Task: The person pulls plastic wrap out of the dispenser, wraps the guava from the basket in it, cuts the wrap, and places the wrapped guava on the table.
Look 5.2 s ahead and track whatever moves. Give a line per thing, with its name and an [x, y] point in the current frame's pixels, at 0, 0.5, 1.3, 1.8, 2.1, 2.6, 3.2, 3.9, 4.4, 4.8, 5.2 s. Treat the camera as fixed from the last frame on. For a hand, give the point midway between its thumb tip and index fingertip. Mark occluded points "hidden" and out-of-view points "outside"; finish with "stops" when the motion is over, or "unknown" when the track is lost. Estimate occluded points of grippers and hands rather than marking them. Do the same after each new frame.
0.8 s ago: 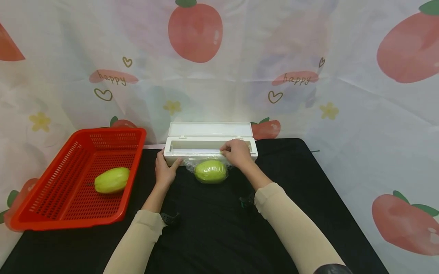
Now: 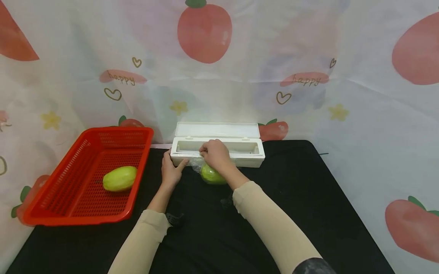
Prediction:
green guava in plastic wrap: [213, 174] [213, 174] [213, 174] [212, 173] [215, 174] [219, 176] [221, 178] [218, 177] [215, 174] stops
small green cutter slider: [202, 153] [192, 153] [182, 152] [175, 151] stops
left hand: [188, 154] [188, 155] [185, 156] [185, 160] [201, 159] [228, 173] [235, 174] [233, 172] [225, 163] stops
right hand: [208, 152] [199, 151] [181, 152] [216, 151] [227, 164] [228, 167] [238, 167] [235, 178] [224, 190] [214, 197] [215, 207]

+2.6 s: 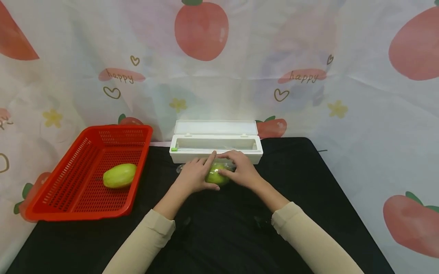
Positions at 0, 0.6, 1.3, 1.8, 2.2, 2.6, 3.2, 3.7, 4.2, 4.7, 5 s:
green guava in plastic wrap: [217, 173] [219, 175] [216, 173] [213, 171] [213, 170] [214, 170] [214, 172] [213, 172] [214, 170] [216, 175] [220, 182]
left hand: [226, 170] [233, 171] [231, 169] [223, 160] [221, 160] [224, 161] [226, 166] [225, 163] [224, 163] [232, 170] [235, 177]
right hand: [226, 164] [236, 164] [233, 175] [222, 186] [213, 193] [214, 203] [236, 170] [227, 182] [218, 196] [231, 187] [233, 176]

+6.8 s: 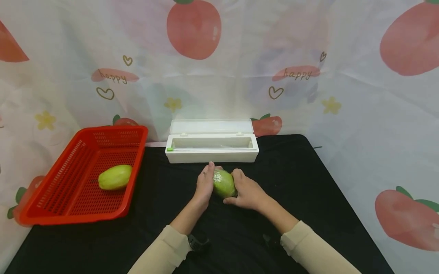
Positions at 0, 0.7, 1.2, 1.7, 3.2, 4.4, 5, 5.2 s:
green guava in plastic wrap: [223, 183] [223, 184] [221, 186] [221, 185] [261, 172] [287, 168] stops
left hand: [224, 165] [224, 166] [219, 167] [206, 165] [257, 167] [284, 168] [285, 168] [278, 167]
right hand: [235, 189] [235, 189] [230, 185] [234, 178] [275, 168] [301, 163] stops

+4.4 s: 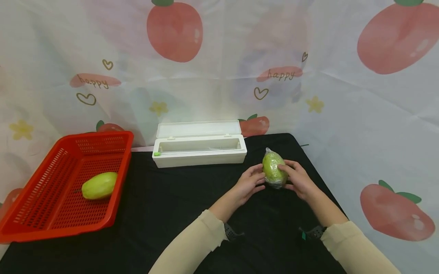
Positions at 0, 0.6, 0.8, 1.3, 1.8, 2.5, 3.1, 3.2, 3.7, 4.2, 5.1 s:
left hand: [271, 168] [272, 168] [266, 168] [234, 158] [183, 144] [184, 148] [186, 153] [186, 153] [187, 148] [182, 146] [177, 148]
right hand: [288, 162] [290, 161] [290, 160] [278, 150] [233, 141] [218, 146] [219, 144] [220, 144] [218, 145] [224, 145] [230, 140]

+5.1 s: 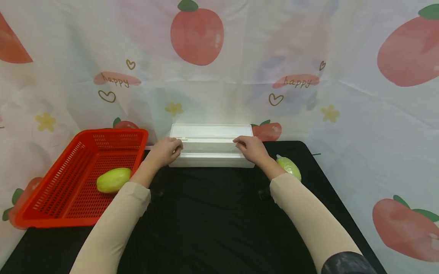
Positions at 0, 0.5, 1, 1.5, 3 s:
clear plastic wrap sheet: [209, 147] [211, 146] [211, 143] [211, 138] [211, 130]
left hand: [189, 149] [188, 150] [187, 142] [185, 134] [182, 117]
right hand: [242, 144] [246, 143] [249, 134] [251, 130] [258, 115]

